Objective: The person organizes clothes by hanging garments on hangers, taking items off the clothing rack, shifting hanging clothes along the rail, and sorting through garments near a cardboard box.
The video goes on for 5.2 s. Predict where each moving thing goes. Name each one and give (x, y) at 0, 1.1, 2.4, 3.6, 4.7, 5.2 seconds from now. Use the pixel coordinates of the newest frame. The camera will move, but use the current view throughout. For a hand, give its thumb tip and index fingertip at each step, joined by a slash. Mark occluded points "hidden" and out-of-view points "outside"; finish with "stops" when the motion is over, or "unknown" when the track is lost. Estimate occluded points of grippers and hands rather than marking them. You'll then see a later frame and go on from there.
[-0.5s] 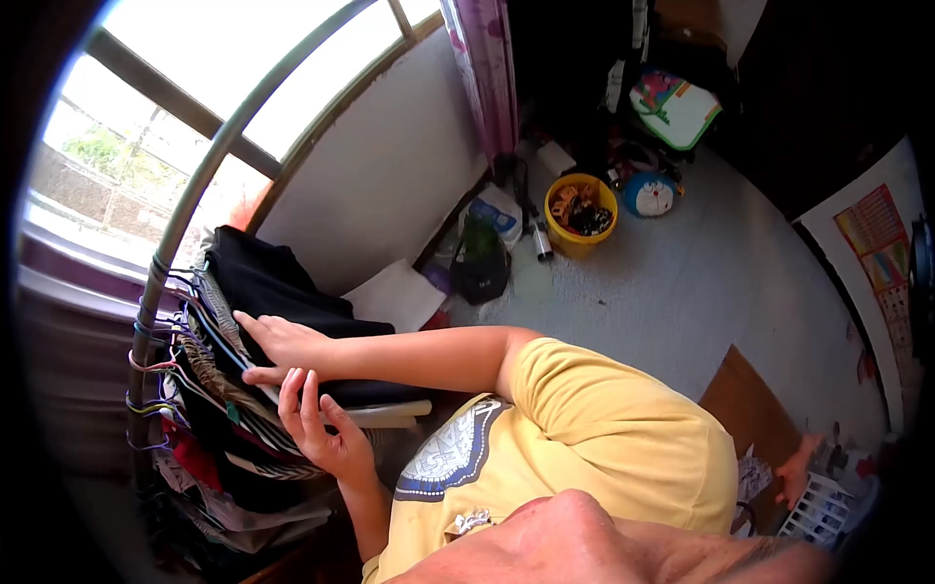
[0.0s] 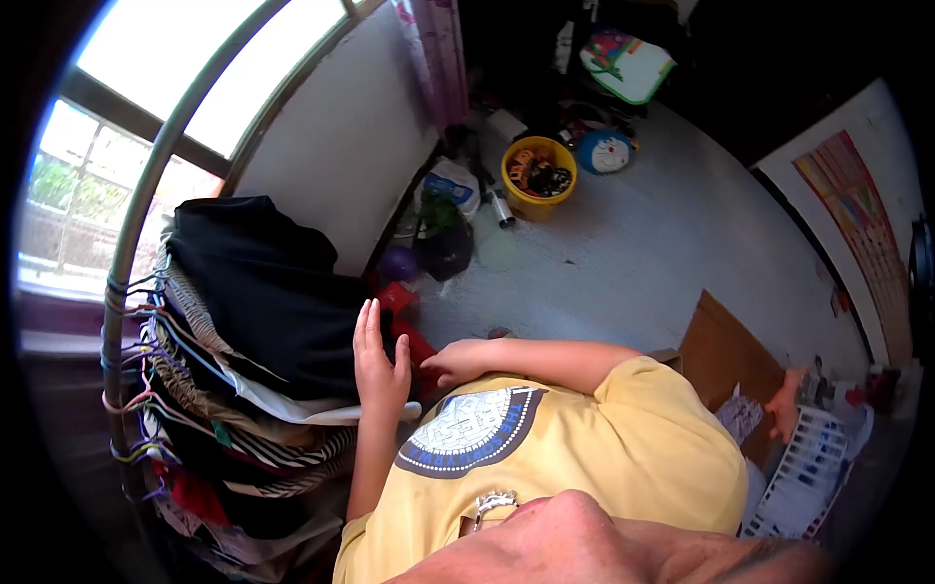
black garment: hidden hidden (660, 31) (660, 31) (657, 24) outside
open cardboard box: hidden hidden outside outside (629, 5) (648, 14)
left hand: (399, 338)/(376, 301) (649, 280)/(654, 270) (746, 167)/(754, 171) (664, 30)/(645, 5) (640, 17)/(631, 6) outside
right hand: (443, 385)/(425, 367) (663, 280)/(659, 251) unknown

